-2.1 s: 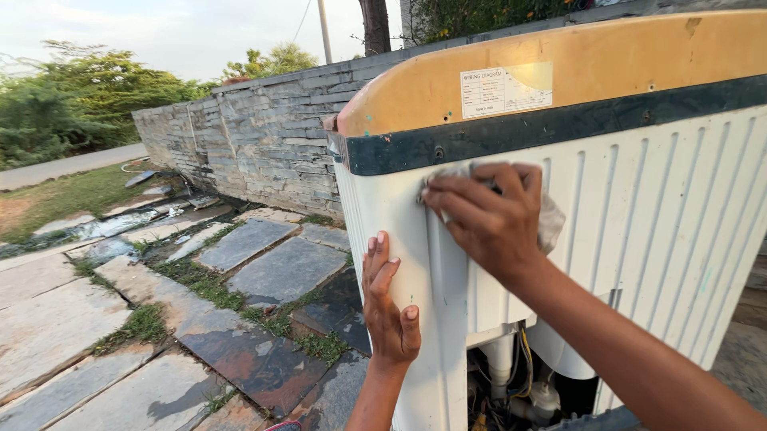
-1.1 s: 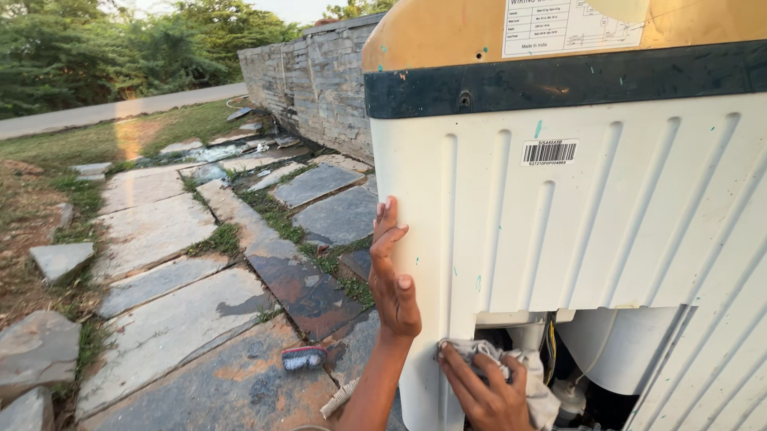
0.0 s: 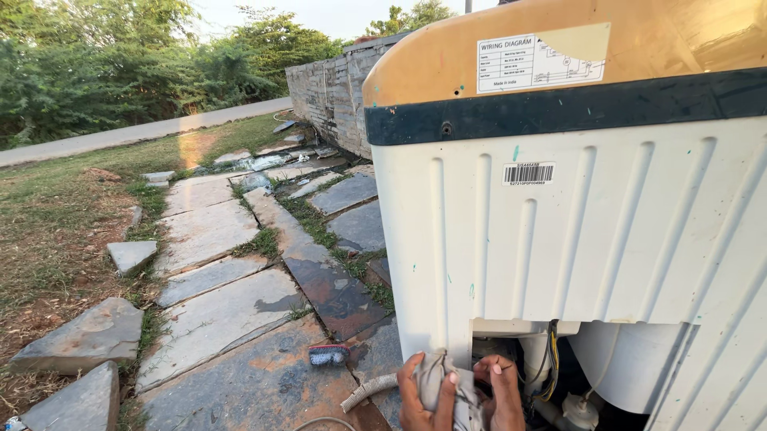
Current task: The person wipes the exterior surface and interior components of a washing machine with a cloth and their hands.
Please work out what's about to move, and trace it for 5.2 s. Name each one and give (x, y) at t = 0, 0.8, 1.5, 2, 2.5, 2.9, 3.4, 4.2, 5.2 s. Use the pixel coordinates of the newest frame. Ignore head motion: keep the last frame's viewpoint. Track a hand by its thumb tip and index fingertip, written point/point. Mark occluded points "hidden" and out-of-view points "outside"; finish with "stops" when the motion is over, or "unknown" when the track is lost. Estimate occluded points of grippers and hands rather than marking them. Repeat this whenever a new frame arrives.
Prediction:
light grey cleaning cloth: (446, 389) (446, 394) (461, 389) (447, 430) (458, 388) outside (461, 362) (435, 358) outside
left hand: (448, 375)/(420, 351) (446, 364)/(441, 351) (444, 344)/(440, 330) (448, 393)/(442, 382) (480, 386)/(468, 353) (476, 430)/(480, 416) (477, 342)/(465, 343) (426, 376)/(418, 356) outside/(416, 428)
right hand: (497, 366)/(486, 362) (468, 351)/(480, 329) (468, 376)/(468, 362) (467, 381)/(465, 372) (478, 398)/(471, 384) (483, 405)/(474, 396) (486, 410)/(486, 391) (454, 391)/(460, 368) outside

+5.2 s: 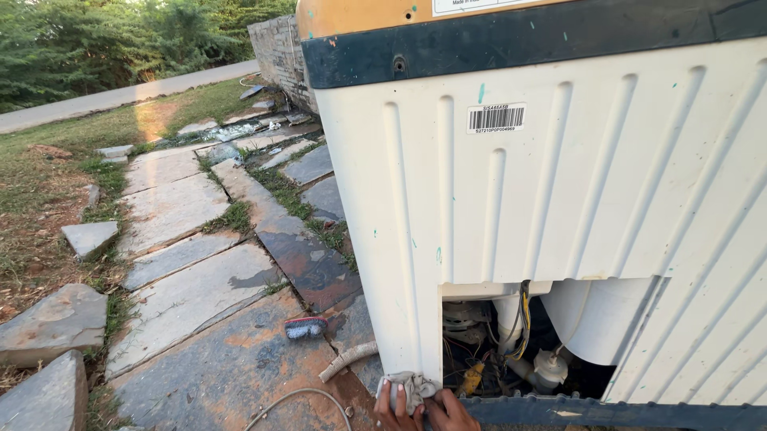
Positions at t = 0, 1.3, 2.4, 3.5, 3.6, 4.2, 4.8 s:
light grey cleaning cloth: (410, 389) (464, 409) (464, 389) (454, 392) (454, 395) (451, 365) (446, 373)
left hand: (421, 395)/(398, 378) (454, 409)/(459, 395) (462, 391)/(440, 361) (438, 375)/(420, 330) (439, 378)/(422, 332) (430, 359)/(400, 320) (427, 365)/(406, 321)
right hand: (428, 406)/(424, 396) (489, 399)/(485, 389) (474, 345)/(480, 326) (452, 348)/(456, 341) (452, 353)/(456, 345) (455, 309)/(459, 298) (449, 316)/(452, 308)

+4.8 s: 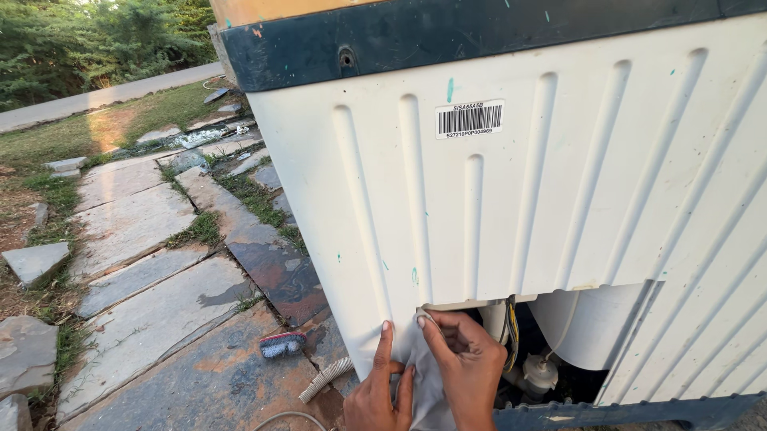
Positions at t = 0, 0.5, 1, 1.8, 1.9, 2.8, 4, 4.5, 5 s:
light grey cleaning cloth: (425, 383) (416, 370) (406, 363) (402, 368) (403, 371) (404, 369) (402, 367) (415, 385) (423, 416)
left hand: (406, 373)/(381, 327) (402, 365)/(368, 324) (397, 359)/(365, 316) (393, 360)/(359, 317) (395, 361)/(359, 317) (393, 364)/(355, 319) (416, 386)/(359, 325) (428, 402)/(416, 381) (424, 430)/(424, 413)
right hand: (427, 320)/(429, 311) (425, 315)/(430, 299) (415, 317)/(422, 301) (409, 327)/(408, 304) (409, 333)/(408, 309) (413, 314)/(415, 296) (414, 313)/(415, 295) (424, 347)/(420, 326) (427, 381)/(424, 363)

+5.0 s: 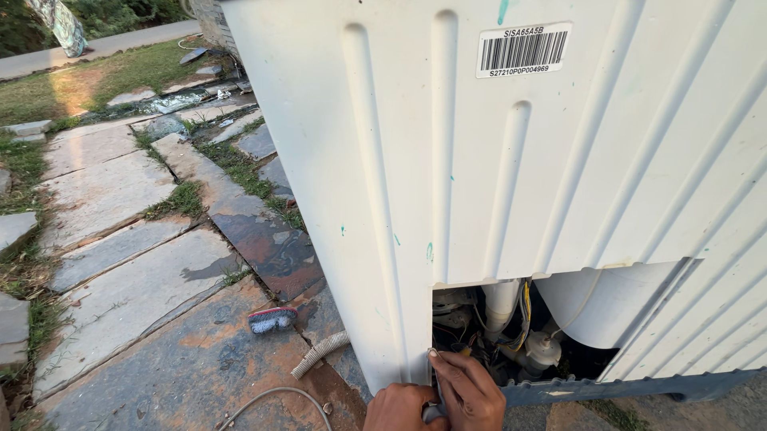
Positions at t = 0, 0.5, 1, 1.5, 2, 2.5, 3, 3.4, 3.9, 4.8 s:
light grey cleaning cloth: (436, 407) (437, 410) (434, 415) (437, 422) outside outside outside outside outside outside
left hand: (437, 422)/(435, 403) (427, 417)/(434, 420) outside/(435, 421) outside/(437, 418) outside outside outside outside (528, 425)/outside (520, 182)/(502, 111)
right hand: (438, 370)/(435, 352) (440, 386)/(436, 375) (440, 393)/(435, 381) (441, 383)/(443, 372) (441, 408)/(437, 397) (434, 414)/(431, 397) (441, 413)/(440, 402) (519, 419)/(520, 411) outside/(569, 427) outside

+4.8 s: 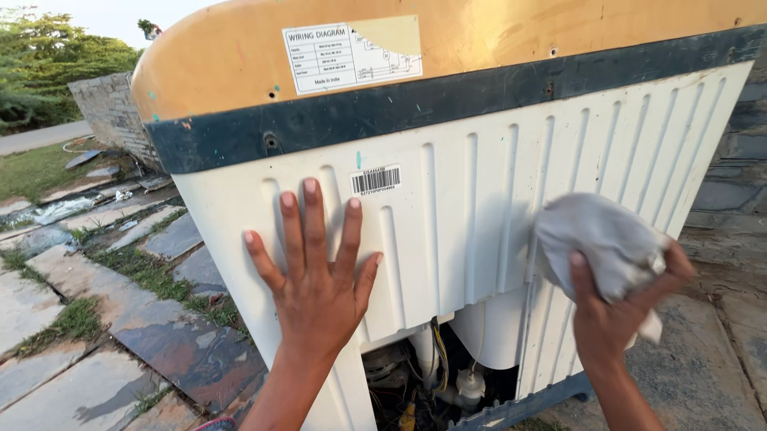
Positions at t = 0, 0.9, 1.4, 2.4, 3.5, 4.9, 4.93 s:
light grey cleaning cloth: (599, 249) (518, 166) (513, 240) (524, 175) (576, 151) (568, 188) (568, 188)
left hand: (378, 254)/(353, 205) (394, 247)/(371, 200) (427, 224)/(414, 172) (469, 41)/outside (456, 37)/outside stops
right hand: (577, 255)/(657, 241) (503, 197)/(508, 158) (488, 274)/(467, 246) (495, 151)/(506, 100) (550, 126)/(566, 86) (538, 137)/(552, 90) (538, 137)/(552, 91)

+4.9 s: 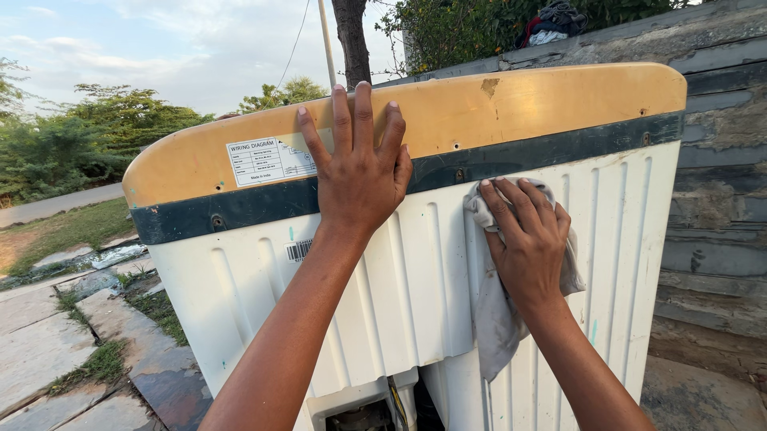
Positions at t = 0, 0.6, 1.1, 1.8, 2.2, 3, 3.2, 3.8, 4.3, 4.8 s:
light grey cleaning cloth: (509, 269) (503, 268) (519, 263) (505, 255) (484, 255) (457, 256) (490, 248) (474, 251) (285, 284) (387, 264)
left hand: (400, 147)/(392, 109) (398, 145)/(390, 107) (422, 163)/(387, 105) (429, 154)/(396, 99) (335, 142)/(341, 105) (307, 136)/(315, 112) (310, 134)/(312, 122) (256, 186)/(243, 158) (178, 180)/(205, 150) (128, 192)/(184, 149)
right hand: (483, 222)/(485, 185) (473, 218)/(474, 184) (495, 208)/(482, 184) (462, 219)/(453, 183) (451, 214)/(431, 187) (425, 208)/(394, 187) (451, 209)/(430, 184) (435, 200)/(429, 175) (227, 244)/(208, 223) (370, 213)/(341, 191)

